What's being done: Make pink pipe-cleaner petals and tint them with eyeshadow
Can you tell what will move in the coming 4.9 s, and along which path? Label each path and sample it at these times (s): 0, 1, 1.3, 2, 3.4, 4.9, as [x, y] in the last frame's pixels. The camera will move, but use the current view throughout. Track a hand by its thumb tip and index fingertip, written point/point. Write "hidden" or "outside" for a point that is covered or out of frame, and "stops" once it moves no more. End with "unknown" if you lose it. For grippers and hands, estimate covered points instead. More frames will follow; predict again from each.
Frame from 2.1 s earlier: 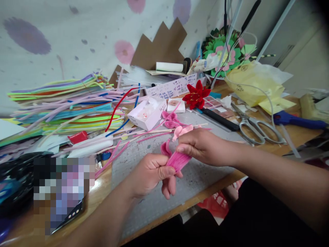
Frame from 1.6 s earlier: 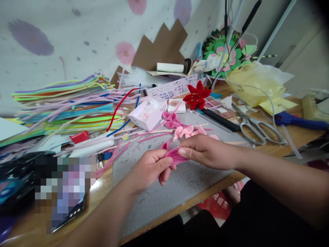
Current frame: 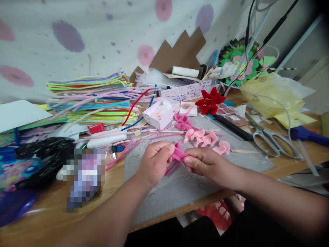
dark pink pipe-cleaner petal: [178, 155] [182, 158] [183, 154] [189, 158] [178, 144] [182, 153]
left hand: [174, 147]/[171, 162] [183, 152]/[179, 169] [178, 146]/[174, 162] [186, 158]/[181, 172] [180, 148]/[177, 152] [180, 148]/[179, 151]
right hand: [180, 158]/[191, 172] [177, 162]/[184, 174] [183, 161]/[192, 172] [194, 159]/[199, 165] [189, 143]/[196, 153] [185, 152]/[194, 159]

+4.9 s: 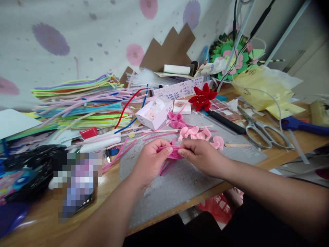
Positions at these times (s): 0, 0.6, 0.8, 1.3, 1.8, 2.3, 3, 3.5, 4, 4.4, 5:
dark pink pipe-cleaner petal: [175, 152] [174, 154] [175, 152] [176, 153] [178, 154] [178, 154] [177, 153] [177, 153] [179, 156] [180, 159] [178, 156]
left hand: [173, 147]/[172, 151] [171, 147]/[170, 152] [174, 149]/[171, 152] [177, 153]/[174, 153] [178, 152]/[177, 156] [178, 155]/[180, 159] [179, 153]/[179, 155] [179, 153]/[178, 155] [182, 162]/[179, 166] stops
right hand: [178, 151]/[187, 158] [178, 155]/[190, 160] [180, 151]/[186, 159] [180, 150]/[183, 155] [182, 153]/[186, 153] [183, 151]/[187, 153] [181, 153]/[184, 157] [182, 156]/[188, 158] [186, 157]/[192, 161] [187, 170]/[193, 164] [187, 157]/[191, 158]

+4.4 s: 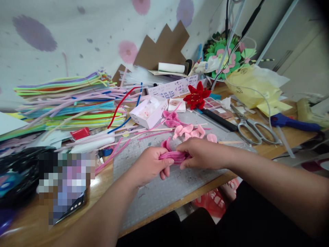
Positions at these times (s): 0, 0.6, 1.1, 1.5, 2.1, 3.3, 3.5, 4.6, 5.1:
dark pink pipe-cleaner petal: [174, 157] [171, 154] [169, 164] [169, 164] [169, 171] [155, 153] [156, 150] [160, 161] [159, 159]
left hand: [175, 160]/[171, 166] [174, 160]/[171, 165] [176, 153]/[180, 166] [176, 153]/[180, 167] [178, 160]/[184, 169] [155, 138]/[160, 141] [155, 138]/[161, 140] [169, 151]/[174, 161] [167, 149]/[171, 159]
right hand: [181, 168]/[187, 162] [180, 155]/[184, 156] [177, 156]/[181, 159] [174, 157]/[170, 151] [175, 161]/[176, 161] [151, 162]/[160, 169] [159, 160]/[167, 167] [176, 141]/[175, 144] [178, 140]/[176, 144]

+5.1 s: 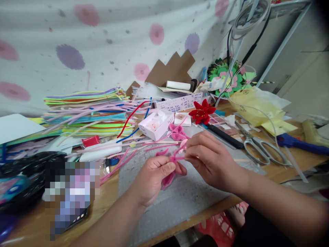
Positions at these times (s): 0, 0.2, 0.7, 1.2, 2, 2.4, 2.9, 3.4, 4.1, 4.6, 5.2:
dark pink pipe-cleaner petal: [170, 173] [174, 176] [172, 176] [184, 210] [176, 187] [190, 211] [177, 184] [186, 215] [185, 199] [184, 192] [187, 187]
left hand: [177, 163]/[180, 173] [183, 171]/[187, 181] [183, 168]/[186, 178] [199, 207]/[197, 227] [187, 179]/[190, 190] [201, 208]/[196, 227] [186, 172]/[185, 185] [195, 216]/[189, 234] [192, 199]/[187, 216] [190, 190]/[187, 205] [189, 187]/[181, 205]
right hand: [188, 155]/[187, 159] [188, 152]/[186, 156] [191, 165]/[189, 171] [189, 187]/[193, 188] [196, 181]/[197, 189] [193, 187]/[199, 187] [194, 178]/[191, 187] [197, 205]/[198, 207] [193, 188]/[191, 190] [192, 175]/[188, 179] [191, 180]/[192, 184]

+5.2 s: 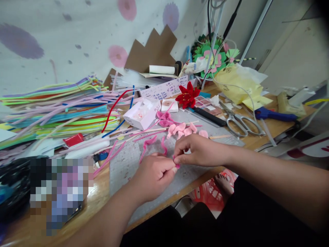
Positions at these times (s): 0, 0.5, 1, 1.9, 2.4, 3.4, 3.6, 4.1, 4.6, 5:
dark pink pipe-cleaner petal: [172, 167] [162, 178] [162, 160] [164, 163] [152, 146] [161, 140] [161, 141] [163, 140] [165, 148] [168, 146]
left hand: [175, 167]/[168, 183] [174, 168]/[171, 179] [168, 156]/[166, 169] [162, 151]/[169, 157] [166, 150]/[161, 159] [166, 147]/[167, 150] [162, 147]/[165, 151] [163, 148]/[164, 156] [168, 155]/[164, 166] [169, 153]/[170, 162]
right hand: [175, 161]/[177, 164] [172, 175]/[176, 179] [171, 163]/[159, 147] [176, 163]/[178, 168] [170, 158]/[168, 161] [166, 145]/[170, 149] [164, 147]/[170, 149] [162, 140]/[167, 149] [160, 142]/[171, 153] [156, 143]/[169, 154]

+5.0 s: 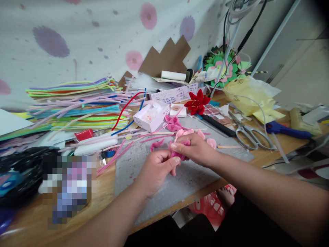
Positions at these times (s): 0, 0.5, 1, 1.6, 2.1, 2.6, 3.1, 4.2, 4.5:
dark pink pipe-cleaner petal: [179, 150] [182, 147] [182, 150] [176, 164] [177, 165] [174, 174] [174, 178] [173, 155] [169, 154]
left hand: [179, 157]/[179, 166] [181, 159]/[185, 170] [180, 162]/[183, 170] [182, 161]/[180, 172] [186, 165]/[182, 176] [185, 172]/[176, 173] [183, 176]/[173, 177] [171, 149]/[170, 152] [168, 147]/[164, 152]
right hand: [169, 146]/[179, 158] [173, 144]/[181, 160] [176, 145]/[183, 159] [173, 152]/[186, 160] [175, 155]/[191, 160] [173, 162]/[189, 166] [174, 168]/[183, 171] [168, 159]/[179, 162] [164, 159]/[170, 167]

